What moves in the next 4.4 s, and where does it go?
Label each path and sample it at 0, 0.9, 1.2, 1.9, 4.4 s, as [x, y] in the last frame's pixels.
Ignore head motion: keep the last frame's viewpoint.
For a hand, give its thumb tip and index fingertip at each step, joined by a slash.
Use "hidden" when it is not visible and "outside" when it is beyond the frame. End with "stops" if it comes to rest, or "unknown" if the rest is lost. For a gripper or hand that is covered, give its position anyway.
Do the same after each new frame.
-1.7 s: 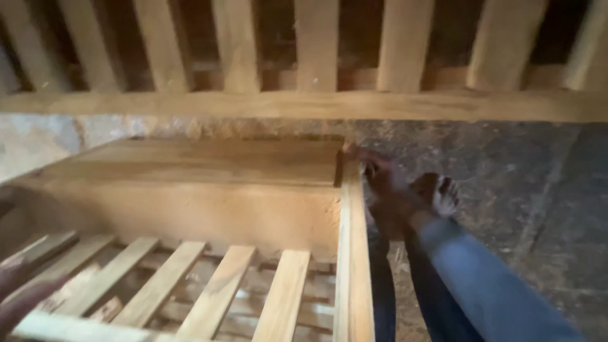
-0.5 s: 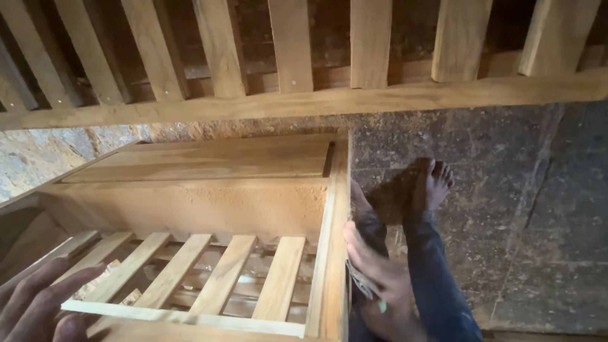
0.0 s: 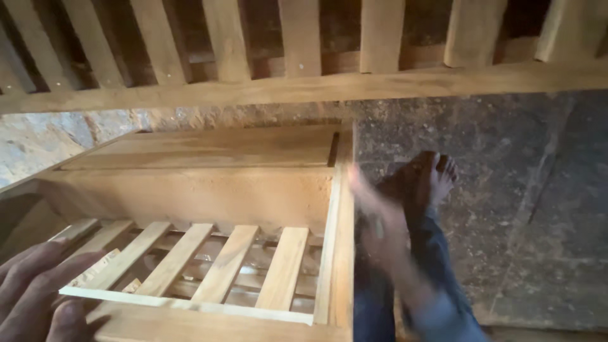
folded piece of sandpaper: [372, 226] [364, 213] [360, 231] [354, 206] [366, 204]
left hand: [67, 293]/[87, 264] [91, 289]/[92, 255] [90, 289]/[95, 257] [93, 283]/[102, 253] [86, 283]/[106, 259]
right hand: [360, 215]/[347, 191] [339, 222]/[329, 200] [356, 260]/[352, 235] [341, 225]/[330, 206] [367, 194]/[346, 193]

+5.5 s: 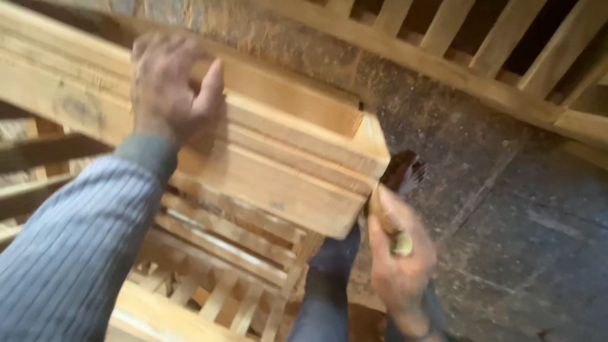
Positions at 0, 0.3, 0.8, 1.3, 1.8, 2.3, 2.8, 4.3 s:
folded piece of sandpaper: [391, 226] [386, 214] [229, 271] [179, 141] [153, 101] [125, 101] [118, 102] [62, 96]
left hand: [218, 71]/[206, 62] [268, 113]/[213, 68] [210, 280]/[222, 225] [157, 143]/[162, 144] [132, 114]/[146, 122] [101, 111]/[129, 107] [94, 110]/[120, 106] [56, 88]/[69, 101]
right hand: [374, 218]/[382, 192] [378, 217]/[380, 200] [282, 297]/[228, 269] [67, 4]/outside [66, 28]/[125, 40] [73, 34]/[123, 39] [92, 34]/[139, 44] [92, 34]/[140, 41]

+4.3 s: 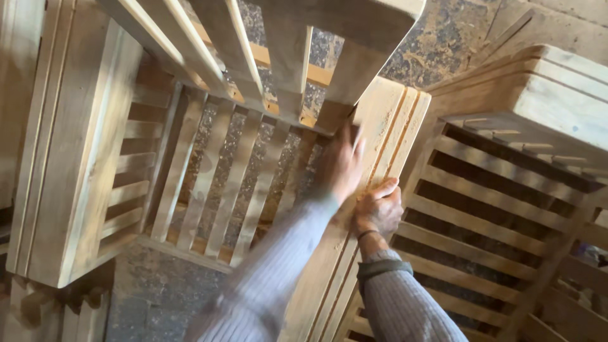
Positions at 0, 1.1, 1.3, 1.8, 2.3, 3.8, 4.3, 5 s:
folded piece of sandpaper: [353, 132] [368, 123] [358, 144] [364, 124] [348, 144] [349, 183] [343, 189] [331, 227]
left hand: [361, 143]/[347, 125] [381, 142]/[341, 125] [393, 155]/[339, 127] [392, 158]/[340, 127] [367, 154]/[342, 138] [356, 186]/[334, 155] [341, 188]/[331, 173] [332, 224]/[318, 205]

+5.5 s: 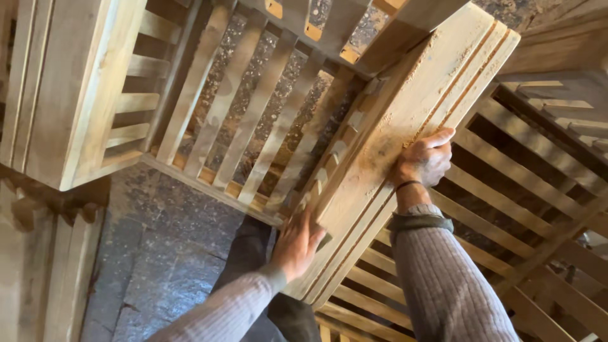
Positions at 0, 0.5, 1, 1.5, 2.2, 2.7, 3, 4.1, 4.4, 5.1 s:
folded piece of sandpaper: [321, 239] [398, 124] [378, 150] [339, 211] [367, 167] [376, 169] [338, 253] [305, 265] [358, 182] [376, 147]
left hand: [326, 227]/[311, 196] [399, 113]/[381, 83] [379, 138]/[366, 115] [357, 227]/[333, 173] [378, 183]/[358, 134] [386, 186]/[363, 143] [348, 256]/[330, 219] [323, 266]/[295, 231] [376, 186]/[335, 157] [390, 147]/[376, 113]
right hand: [450, 128]/[432, 138] [454, 127]/[430, 137] [453, 125]/[430, 136] [458, 124]/[437, 134] [465, 120]/[441, 130] [476, 115]/[457, 125] [472, 115]/[450, 127] [481, 104]/[462, 114] [484, 103]/[470, 112] [483, 104]/[470, 108]

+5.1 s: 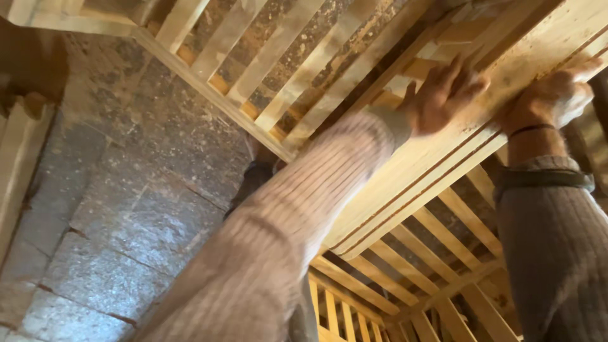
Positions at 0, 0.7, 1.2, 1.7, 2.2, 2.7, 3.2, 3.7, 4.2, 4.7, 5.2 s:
folded piece of sandpaper: [465, 84] [442, 128] [385, 174] [328, 191] [404, 138] [348, 172] [368, 150] [320, 178] [321, 190] [339, 223] [330, 215]
left hand: [497, 82]/[476, 39] [460, 147]/[440, 86] [392, 184]/[375, 141] [341, 185]/[338, 179] [406, 150]/[385, 120] [358, 166]/[355, 161] [373, 146]/[369, 136] [321, 180]/[323, 165] [325, 161]/[322, 165] [303, 178]/[310, 173] [300, 178]/[310, 172]
right hand: [586, 64]/[553, 70] [525, 123]/[544, 130] [536, 114]/[534, 107] [541, 101]/[545, 107] [542, 100]/[537, 101] [537, 101]/[535, 104] [537, 100]/[534, 103] [536, 101]/[538, 100] [538, 98]/[550, 96] [532, 98]/[542, 100] [529, 99]/[528, 103]

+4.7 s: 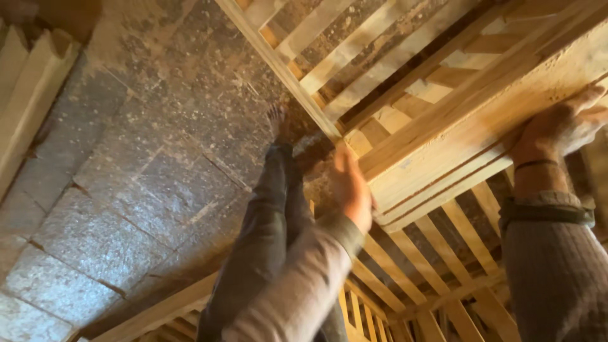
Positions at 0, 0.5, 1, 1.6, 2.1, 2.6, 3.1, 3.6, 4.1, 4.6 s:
folded piece of sandpaper: [371, 202] [362, 194] [377, 187] [355, 180] [362, 213] [376, 204] [381, 199] [371, 176] [359, 174] hidden
left hand: [340, 151]/[344, 149] [337, 151]/[345, 148] [395, 174]/[384, 155] [389, 141]/[388, 128] [378, 147]/[375, 124] [379, 167]/[356, 145] [365, 158]/[341, 146] [369, 141]/[339, 135] [339, 154]/[346, 136] [419, 128]/[402, 105]
right hand: [600, 91]/[604, 97] [598, 90]/[589, 98] [602, 88]/[587, 98] [606, 82]/[596, 93] [598, 90]/[606, 106] [600, 90]/[592, 101] outside outside outside outside

